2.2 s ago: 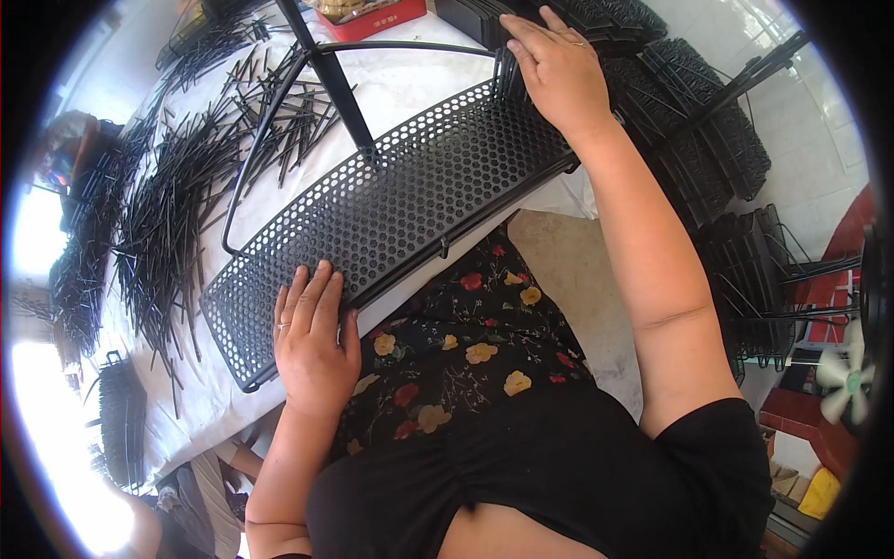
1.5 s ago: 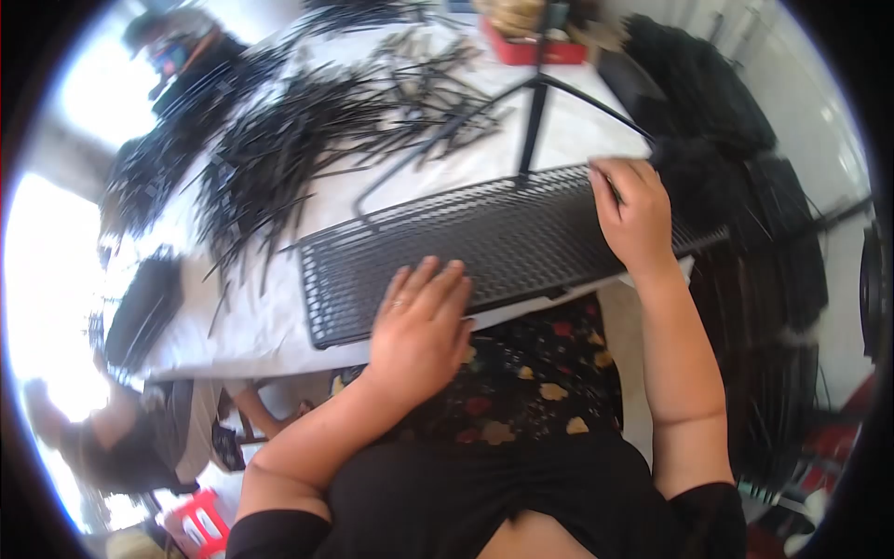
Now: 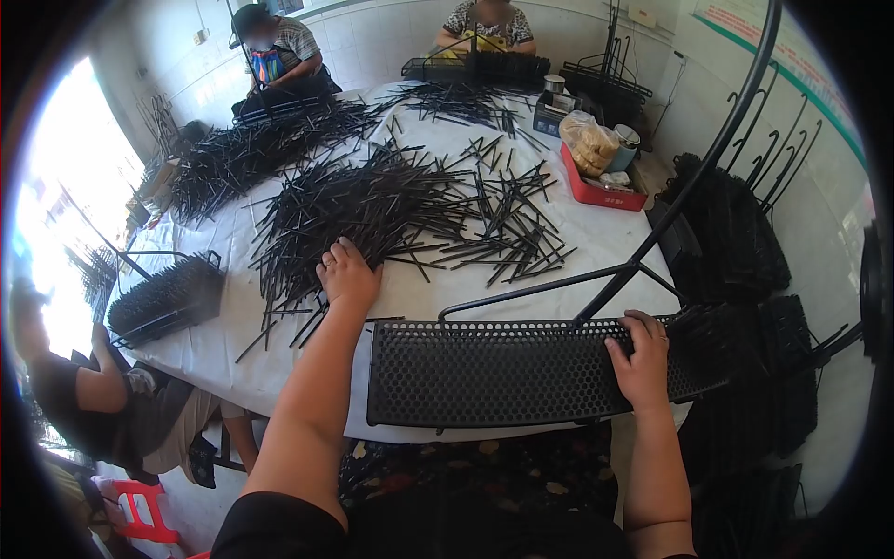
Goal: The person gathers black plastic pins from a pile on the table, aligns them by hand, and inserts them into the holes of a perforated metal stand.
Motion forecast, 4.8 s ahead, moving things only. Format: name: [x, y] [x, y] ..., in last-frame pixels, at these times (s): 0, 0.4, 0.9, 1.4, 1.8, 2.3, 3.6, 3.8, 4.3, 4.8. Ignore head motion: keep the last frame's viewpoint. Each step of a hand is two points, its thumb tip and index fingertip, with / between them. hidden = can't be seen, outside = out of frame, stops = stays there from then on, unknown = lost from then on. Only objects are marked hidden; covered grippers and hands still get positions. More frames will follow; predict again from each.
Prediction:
bundle of black plastic pins: hidden hidden hidden hidden [347, 229] [320, 236] [340, 237] [348, 237] [310, 160] [302, 171]
left hand: [379, 268]/[339, 239] [361, 264]/[337, 238] [350, 246]/[342, 218] [352, 250]/[340, 230] [340, 246]/[337, 227] [333, 284]/[330, 257] [346, 262]/[334, 243] [343, 262]/[336, 246] [330, 193]/[309, 168] [323, 178]/[314, 159]
right hand: [612, 343]/[624, 322] [613, 343]/[623, 324] [613, 344]/[627, 318] [617, 340]/[637, 309] [619, 339]/[629, 316] [618, 339]/[628, 317] [626, 336]/[645, 308] [631, 333]/[655, 304] [644, 329]/[689, 300] [637, 332]/[682, 299]

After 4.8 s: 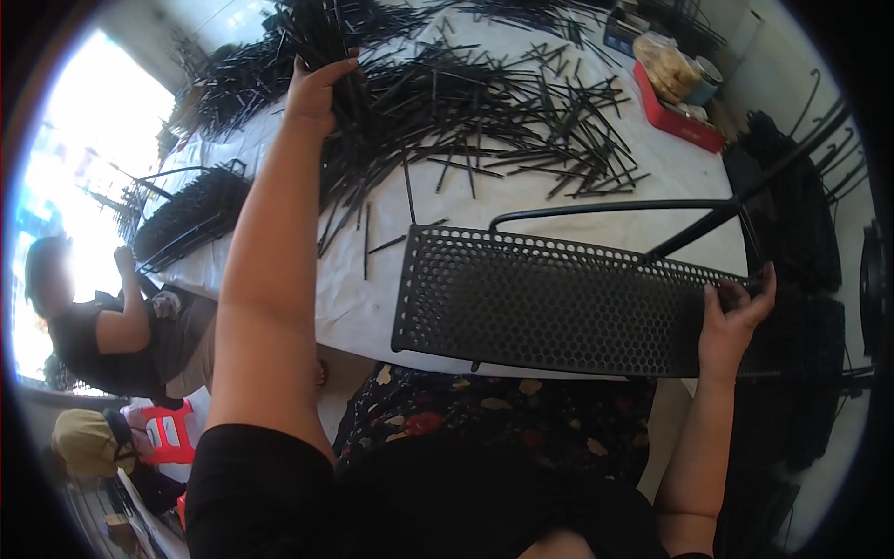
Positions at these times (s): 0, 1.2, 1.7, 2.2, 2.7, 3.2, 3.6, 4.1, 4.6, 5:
bundle of black plastic pins: [330, 59] [357, 69] [346, 125] [354, 124] [358, 152] [375, 217] [374, 166] [424, 217] [386, 154] [339, 164]
left hand: [355, 64]/[344, 46] [369, 107]/[356, 96] [378, 124]/[350, 115] [389, 129]/[358, 114] [338, 123]/[342, 124] [384, 186]/[372, 184] [374, 129]/[364, 135] [440, 232]/[431, 205] [376, 172]/[379, 161] [370, 160]/[346, 158]
right hand: [711, 288]/[764, 264] [717, 286]/[747, 260] [710, 288]/[745, 262] [717, 291]/[752, 266] [715, 286]/[731, 266] [711, 287]/[720, 269] [712, 286]/[721, 272] [711, 288]/[723, 269] [712, 286]/[720, 268] [713, 288]/[730, 267]

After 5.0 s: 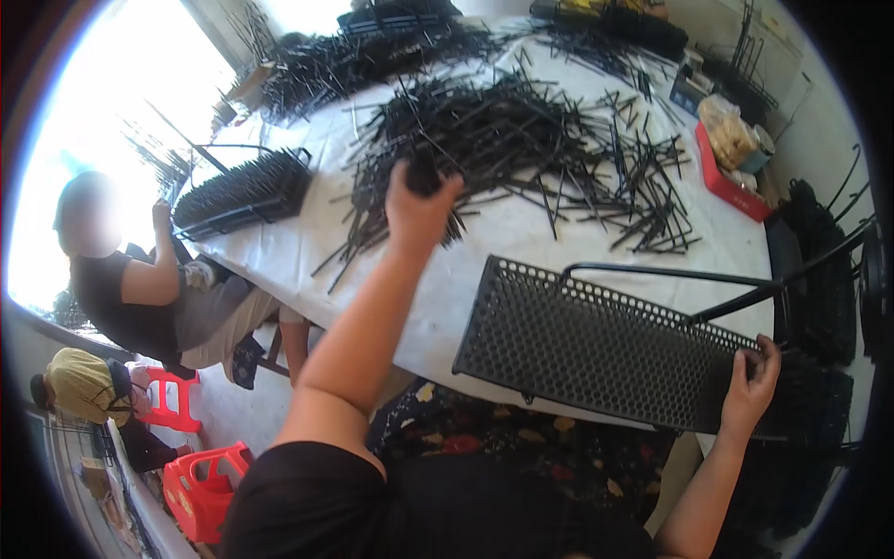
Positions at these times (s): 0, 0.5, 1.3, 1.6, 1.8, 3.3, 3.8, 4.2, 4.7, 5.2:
bundle of black plastic pins: [423, 179] [403, 212] [454, 267] [413, 229] [589, 429] [580, 430] [573, 425] [574, 424] [583, 428] [582, 418]
small bundle of black plastic pins: hidden hidden [456, 273] [436, 298] stops
left hand: [455, 181]/[431, 174] [422, 197]/[414, 196] [432, 286]/[431, 284] [428, 262]/[417, 260] [594, 479]/[592, 453] [578, 465]/[596, 452] [575, 461]/[593, 447] [573, 459]/[591, 449] [583, 467]/[591, 457] [581, 461]/[586, 450]
right hand: [743, 354]/[761, 337] [748, 359]/[769, 343] [745, 367]/[750, 358] [742, 373]/[745, 364] [652, 449]/[674, 392] [609, 429]/[605, 423] [602, 430]/[599, 425] [602, 428]/[598, 425] [607, 433]/[600, 426] [610, 432]/[610, 436]

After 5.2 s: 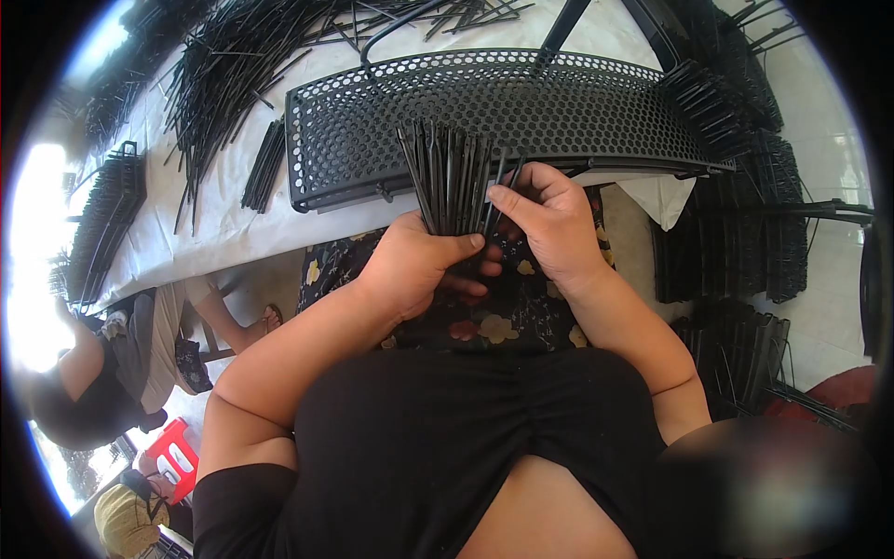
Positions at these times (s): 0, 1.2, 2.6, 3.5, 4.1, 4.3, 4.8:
bundle of black plastic pins: [453, 189] [447, 192] [429, 200] [449, 201] [454, 192] [450, 190] [451, 175]
row of black plastic pins: hidden hidden hidden [503, 209] [528, 212] [534, 211] [755, 169]
left hand: [481, 238]/[484, 227] [481, 228]/[487, 214] [446, 240]/[460, 227] [477, 251]/[476, 236] [490, 242]/[483, 229] [487, 241]/[480, 228] [483, 218]/[485, 220]
right hand: [493, 188]/[499, 194] [483, 190]/[472, 192] [454, 186]/[449, 176] [504, 182]/[487, 162] [529, 193]/[517, 160] [536, 188]/[525, 161] [776, 179]/[786, 166]

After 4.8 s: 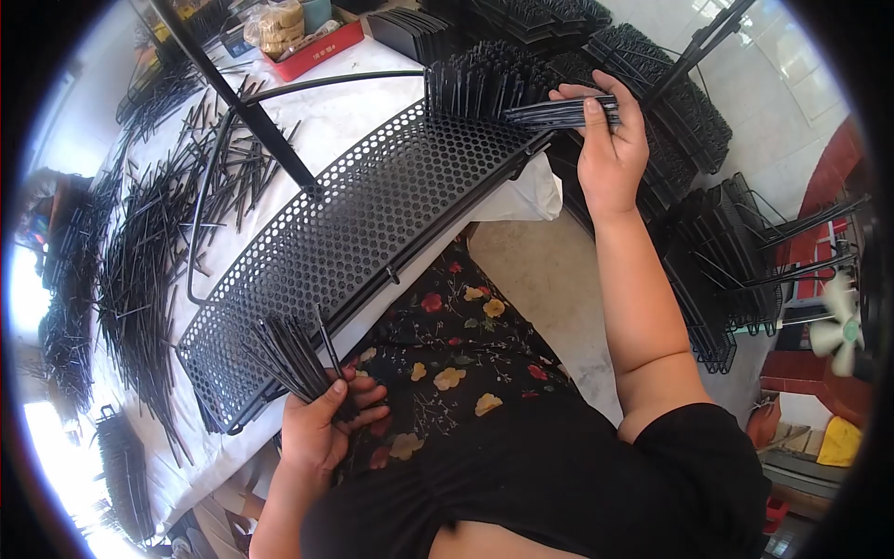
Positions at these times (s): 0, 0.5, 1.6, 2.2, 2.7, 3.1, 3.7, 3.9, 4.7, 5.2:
row of black plastic pins: [562, 113] [567, 106] [549, 110] [547, 107] [534, 101] [532, 98] [514, 94] [511, 91] [498, 89] [498, 89]
right hand: [592, 99]/[593, 75] [596, 92]/[596, 70] [561, 93]/[555, 69] [557, 88]/[551, 67] [543, 80]/[545, 58] [538, 81]/[545, 59] [508, 75]/[502, 54] [503, 66]/[486, 44] [526, 76]/[507, 53] [553, 106]/[561, 103]

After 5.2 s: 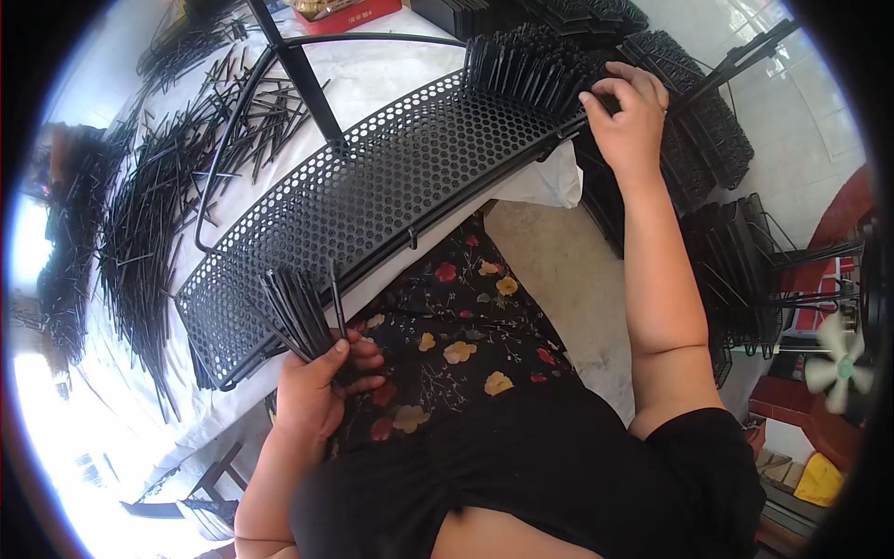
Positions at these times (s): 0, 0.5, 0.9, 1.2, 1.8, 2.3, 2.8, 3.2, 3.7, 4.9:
bundle of black plastic pins: [302, 316] [299, 316] [296, 324] [299, 316] [312, 308] [313, 336] [306, 342] [304, 343] [303, 342] [296, 343]
row of black plastic pins: hidden hidden hidden hidden hidden hidden hidden hidden [329, 331] [355, 324]
left hand: [341, 339]/[351, 333] [327, 336]/[342, 325] [327, 345]/[343, 325] [338, 345]/[346, 337] [353, 351]/[363, 342] [326, 367]/[344, 336] [326, 366]/[342, 338] [326, 371]/[336, 343] [325, 367]/[340, 343] [340, 376]/[351, 355]
right hand: [591, 94]/[599, 92] [552, 34]/[550, 8] [478, 28]/[473, 6] [478, 47]/[471, 29] [335, 305]/[323, 297] [320, 308]/[317, 306] [319, 321]/[314, 314] [316, 325]/[314, 316] [307, 333]/[302, 326] [338, 275]/[326, 267]

